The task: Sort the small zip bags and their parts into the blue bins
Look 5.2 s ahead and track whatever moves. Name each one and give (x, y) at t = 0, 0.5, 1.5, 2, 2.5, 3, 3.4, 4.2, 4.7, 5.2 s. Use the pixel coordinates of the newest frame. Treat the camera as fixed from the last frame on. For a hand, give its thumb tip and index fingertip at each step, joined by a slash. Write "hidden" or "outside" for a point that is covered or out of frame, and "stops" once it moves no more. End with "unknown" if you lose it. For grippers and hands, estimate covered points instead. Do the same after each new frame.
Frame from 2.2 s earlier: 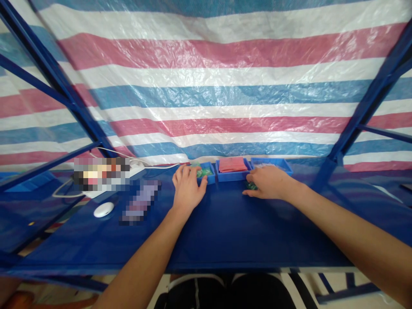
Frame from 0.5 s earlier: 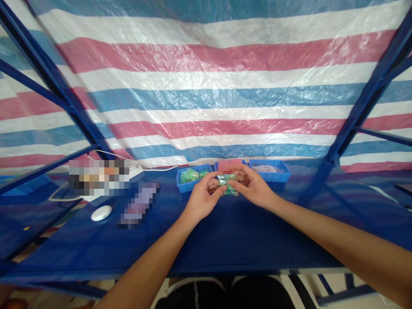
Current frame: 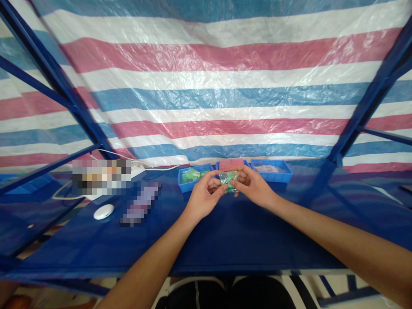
left hand: (228, 188)/(222, 175) (227, 186)/(223, 179) (227, 186)/(226, 176) (229, 189)/(223, 172) (225, 184)/(229, 178) (221, 181)/(219, 179) (229, 189)/(227, 186) (230, 190)/(228, 179) (224, 183)/(224, 185) (223, 182)/(219, 173)
right hand: (230, 185)/(228, 173) (231, 184)/(232, 174) (230, 184)/(229, 174) (229, 185)/(230, 186) (231, 186)/(228, 183) (228, 193)/(225, 171) (229, 186)/(227, 181) (231, 180)/(226, 178) (231, 180)/(230, 174) (233, 178)/(235, 179)

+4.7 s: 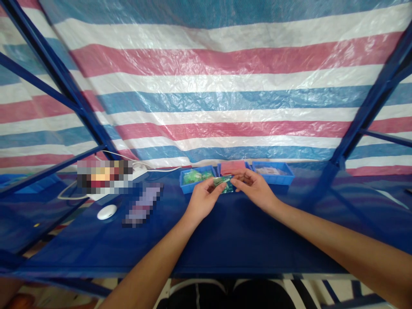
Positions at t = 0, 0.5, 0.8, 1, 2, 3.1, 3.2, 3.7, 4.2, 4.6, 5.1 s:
small zip bag with green part: (225, 184) (231, 181) (226, 182) (226, 182) (226, 184) (212, 172) (206, 169) (204, 175) hidden hidden hidden
left hand: (226, 185)/(226, 186) (224, 183)/(221, 175) (233, 192)/(230, 180) (230, 190)/(228, 184) (234, 195)/(231, 183) (211, 176)/(214, 170) (205, 174)/(209, 168) (207, 178)/(206, 175) (206, 177)/(209, 172) (208, 178)/(211, 168) (211, 183)/(212, 174)
right hand: (233, 181)/(232, 175) (235, 179)/(236, 180) (231, 185)/(231, 182) (231, 185)/(230, 185) (231, 185)/(229, 181) (230, 190)/(225, 179) (229, 195)/(222, 183) (229, 201)/(220, 190) (221, 224)/(212, 217) (217, 236)/(208, 229) (220, 237)/(211, 230)

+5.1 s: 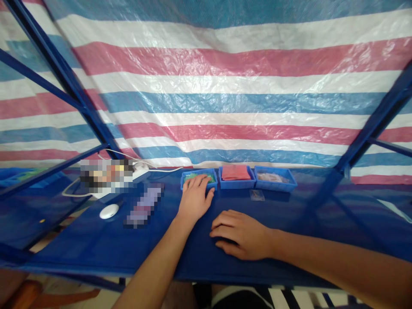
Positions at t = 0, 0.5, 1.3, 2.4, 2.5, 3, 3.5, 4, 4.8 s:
blue plastic bin: (275, 179) (275, 179) (274, 178) (259, 195) (257, 195) (250, 192) (249, 194) (244, 199) (288, 170)
bunch of clear zip bags: (272, 178) (272, 178) (272, 178) (258, 197) (256, 198) (237, 199) (237, 211) (237, 216) (245, 209)
left hand: (212, 189)/(213, 179) (214, 191)/(214, 179) (215, 189)/(214, 177) (248, 229)/(238, 184) (246, 224)/(238, 185) (243, 221)/(240, 186) (251, 234)/(247, 187) (254, 232)/(255, 196) (249, 229)/(248, 199)
right hand: (219, 247)/(211, 239) (238, 199)/(228, 191) (288, 188)/(287, 163) (277, 203)/(273, 169) (273, 202)/(273, 167) (257, 211)/(260, 174) (259, 208)/(267, 170) (257, 212)/(264, 172) (303, 162)/(289, 166)

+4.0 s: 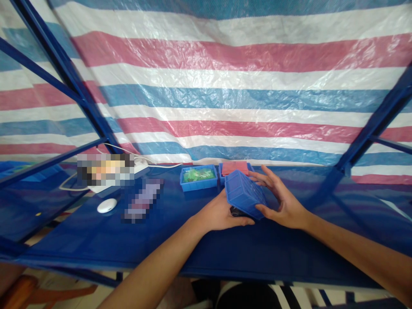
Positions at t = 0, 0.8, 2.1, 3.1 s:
blue plastic bin: (245, 194) (289, 166) (279, 176) (269, 174)
bunch of clear zip bags: (238, 211) (246, 204) stops
left hand: (254, 227)/(256, 191) (249, 224)/(249, 195) (246, 222)/(246, 193) (246, 222)/(246, 193)
right hand: (258, 207)/(265, 167) (305, 158)/(291, 162) (278, 179)/(278, 172) (277, 182)/(268, 177)

